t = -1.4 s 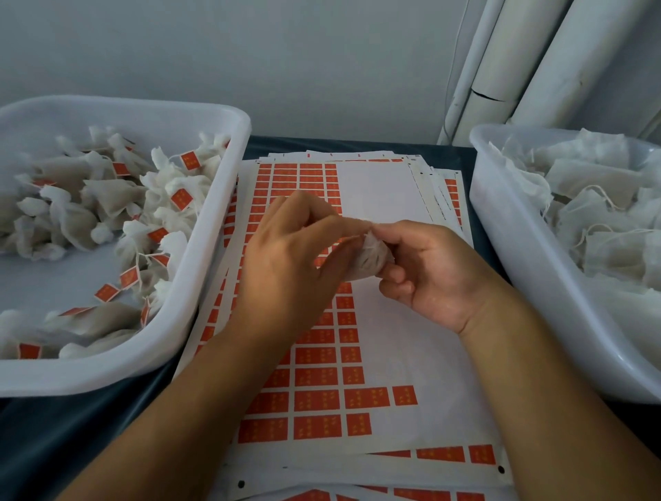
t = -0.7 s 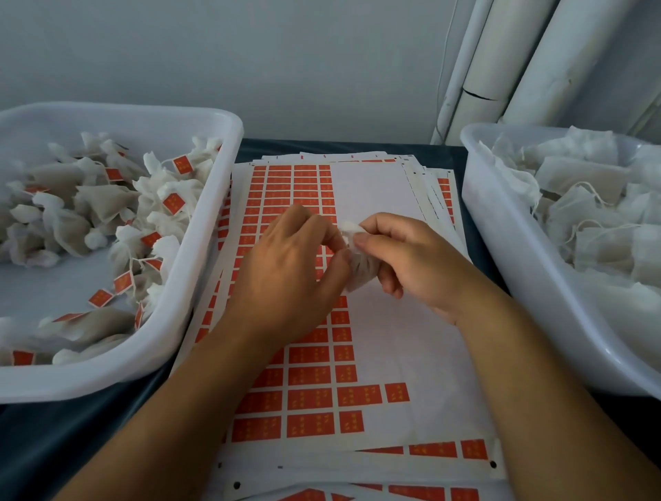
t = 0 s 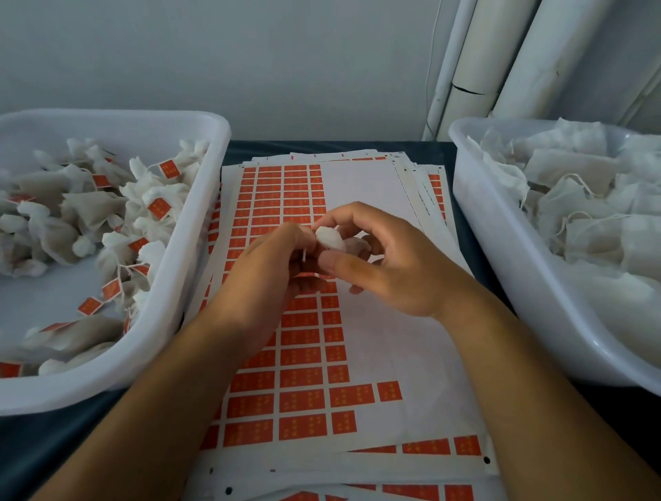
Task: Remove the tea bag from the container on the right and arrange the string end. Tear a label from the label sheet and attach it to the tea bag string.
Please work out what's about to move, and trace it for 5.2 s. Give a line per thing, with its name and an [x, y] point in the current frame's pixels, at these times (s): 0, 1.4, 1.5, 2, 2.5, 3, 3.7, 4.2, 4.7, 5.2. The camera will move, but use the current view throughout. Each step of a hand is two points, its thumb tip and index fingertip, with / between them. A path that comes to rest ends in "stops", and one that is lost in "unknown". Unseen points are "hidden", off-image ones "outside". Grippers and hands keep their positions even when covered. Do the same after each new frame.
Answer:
white tea bag with string: [347, 246] [369, 230] [370, 237] [358, 260] [349, 299] stops
small red label: [366, 394] [366, 394] [366, 394] [366, 394] [366, 394] [366, 394] [366, 394] [379, 379] hidden hidden
partly used sheet of red labels: [334, 289] [334, 289] [334, 289] [334, 289] [334, 289] [332, 282] [328, 271] [329, 276] stops
left hand: [305, 238]/[330, 244] [286, 232]/[303, 233] [291, 229]/[313, 243] [347, 295]/[332, 262] [391, 444]/[388, 400] [345, 363]/[337, 367] [398, 357]/[383, 311] [399, 361]/[389, 333] [383, 356]/[381, 349] [406, 374]/[388, 360]
right hand: [320, 253]/[316, 229] [339, 227]/[339, 212] [338, 236]/[339, 219] [329, 254]/[337, 244] [367, 283]/[365, 257] [407, 417]/[387, 463] [395, 338]/[371, 350] [409, 346]/[392, 334] [405, 360]/[411, 319] [417, 354]/[419, 315]

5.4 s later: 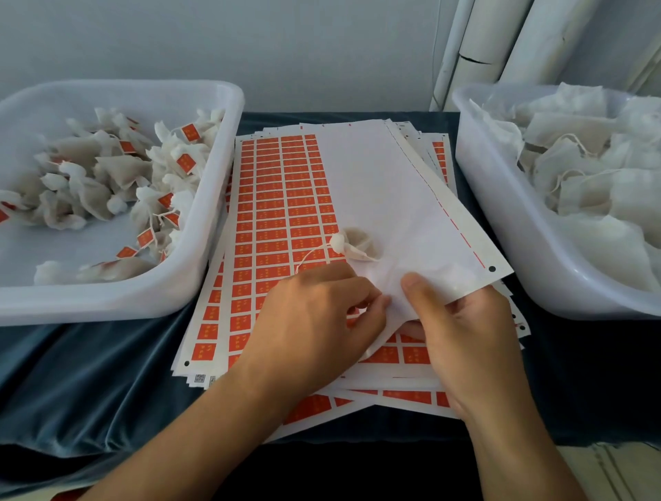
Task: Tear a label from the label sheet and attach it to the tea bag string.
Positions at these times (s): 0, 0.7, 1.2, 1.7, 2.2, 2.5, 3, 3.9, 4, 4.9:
white tea bag with string: [354, 245] [354, 245] [354, 245] [354, 245] [354, 245] [354, 245] [345, 231] [354, 252] [355, 252] [345, 252]
small red label: hidden hidden hidden [322, 186] [351, 172] [352, 172] [365, 163] [342, 198] [343, 198] [335, 194]
left hand: [392, 292]/[385, 301] [328, 246]/[337, 270] [327, 211]/[328, 219] [326, 189]/[322, 190] [321, 219]/[329, 199] [338, 223]/[348, 237] [337, 188]/[341, 177] [348, 215]/[352, 182] [347, 214]/[352, 182] [341, 199]/[342, 168]
right hand: [414, 280]/[413, 259] [445, 267]/[465, 238] [334, 179]/[327, 189] [325, 167]/[322, 191] [361, 157]/[360, 168] [362, 160]/[360, 169] [377, 159]/[377, 143] [351, 194]/[352, 172] [350, 194]/[354, 171] [345, 182]/[341, 182]

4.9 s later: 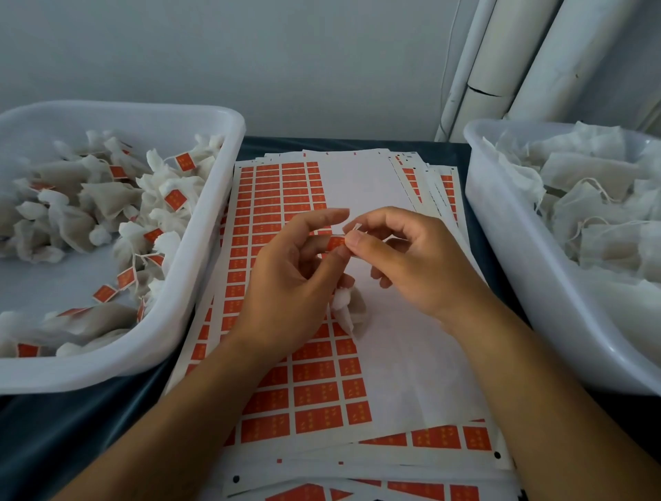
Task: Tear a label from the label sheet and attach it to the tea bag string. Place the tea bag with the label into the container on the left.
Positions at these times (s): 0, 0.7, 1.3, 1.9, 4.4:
white tea bag with string: [348, 308] [357, 312] [340, 304] [339, 304] [122, 288]
small red label: [339, 243] [343, 238] [353, 238] [345, 235] [101, 305]
left hand: [345, 247]/[347, 212] [360, 256]/[340, 208] [352, 239]/[346, 223] [342, 241]/[340, 243] [299, 218]/[310, 219]
right hand: [350, 228]/[346, 227] [350, 221]/[350, 227] [356, 214]/[366, 204] [346, 230]/[355, 205] [246, 121]/[249, 112]

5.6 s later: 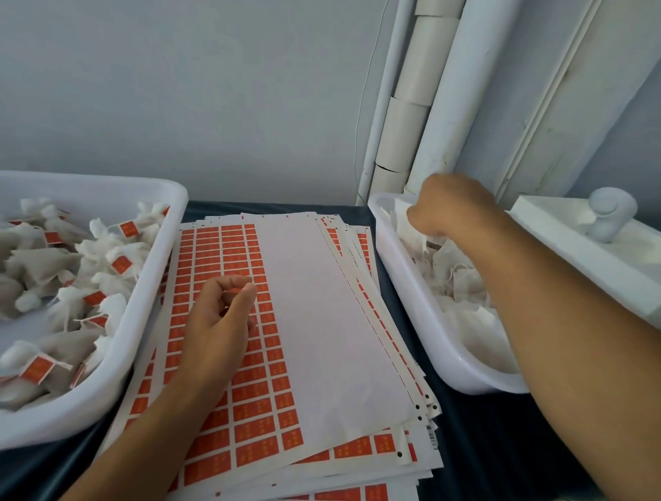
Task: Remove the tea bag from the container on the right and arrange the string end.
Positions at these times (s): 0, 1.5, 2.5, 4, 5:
white tea bag with string: [413, 227] [255, 302] [262, 306] [257, 283] [248, 291]
left hand: [247, 280]/[249, 281] [259, 293]/[257, 279] [283, 314]/[280, 294] [250, 280]/[265, 310] [274, 311]/[264, 331]
right hand: [426, 212]/[434, 213] [275, 281]/[279, 302] [314, 239]/[305, 262] [240, 307]/[237, 331] [288, 279]/[270, 271]

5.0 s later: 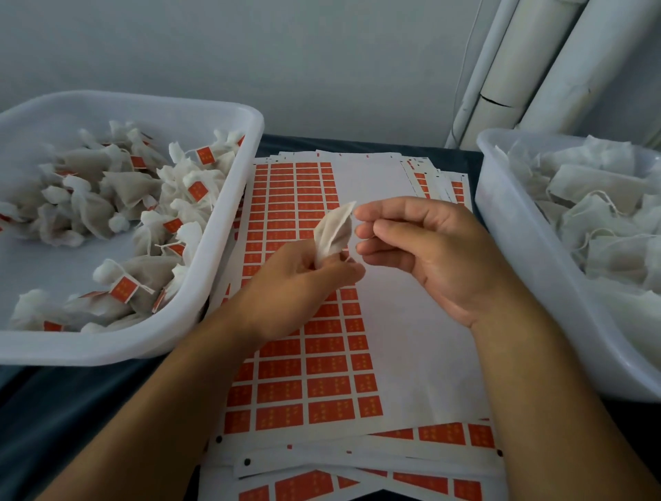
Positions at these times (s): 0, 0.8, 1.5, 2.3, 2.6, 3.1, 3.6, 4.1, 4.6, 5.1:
white tea bag with string: [333, 233] [383, 259] [357, 286] [342, 277] [353, 266] [368, 254] [362, 252] [369, 261] stops
left hand: [358, 261]/[345, 282] [364, 266]/[391, 287] [328, 246]/[334, 290] [315, 216]/[347, 263] [315, 207]/[357, 252] [355, 238]/[368, 251] [344, 224]/[351, 236] [358, 238]/[342, 222] [351, 241]/[342, 225] [341, 242]/[342, 257]
right hand: [379, 224]/[359, 212] [342, 250]/[324, 231] [343, 256]/[347, 252] [334, 268]/[325, 248] [334, 252]/[334, 249] [356, 221]/[346, 235] [362, 219]/[344, 231] [359, 227]/[338, 242] [359, 227]/[344, 242] [352, 225]/[351, 248]

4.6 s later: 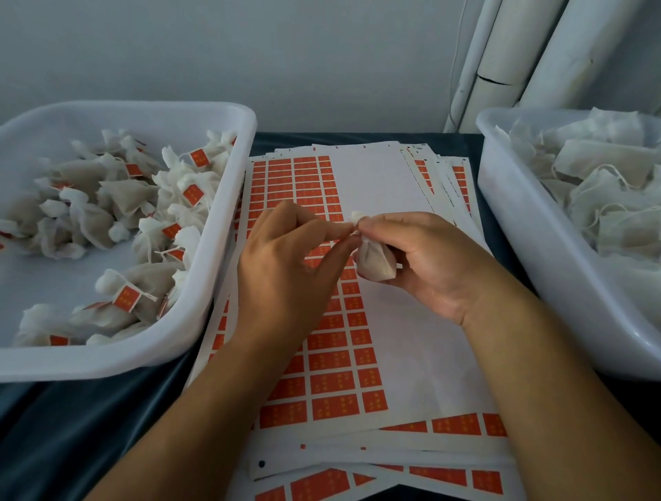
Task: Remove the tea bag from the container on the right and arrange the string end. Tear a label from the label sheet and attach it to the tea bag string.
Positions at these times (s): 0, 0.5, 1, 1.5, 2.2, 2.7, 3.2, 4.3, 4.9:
white tea bag with string: [374, 255] [373, 253] [386, 247] [401, 234] [393, 239] [389, 245] [384, 261] [377, 296] [377, 296]
left hand: [352, 234]/[341, 218] [341, 236]/[343, 251] [331, 241]/[343, 243] [315, 229]/[316, 229] [305, 225]/[303, 227] [306, 227]/[307, 235] [316, 234]/[335, 242] [362, 451]/[367, 378] [380, 429]/[373, 384]
right hand: [359, 219]/[345, 236] [352, 218]/[352, 242] [360, 207]/[335, 215] [369, 203]/[368, 201] [350, 227]/[365, 217] [345, 227]/[351, 224] [340, 239]/[351, 231] [375, 206]/[378, 211] [367, 254]/[371, 261]

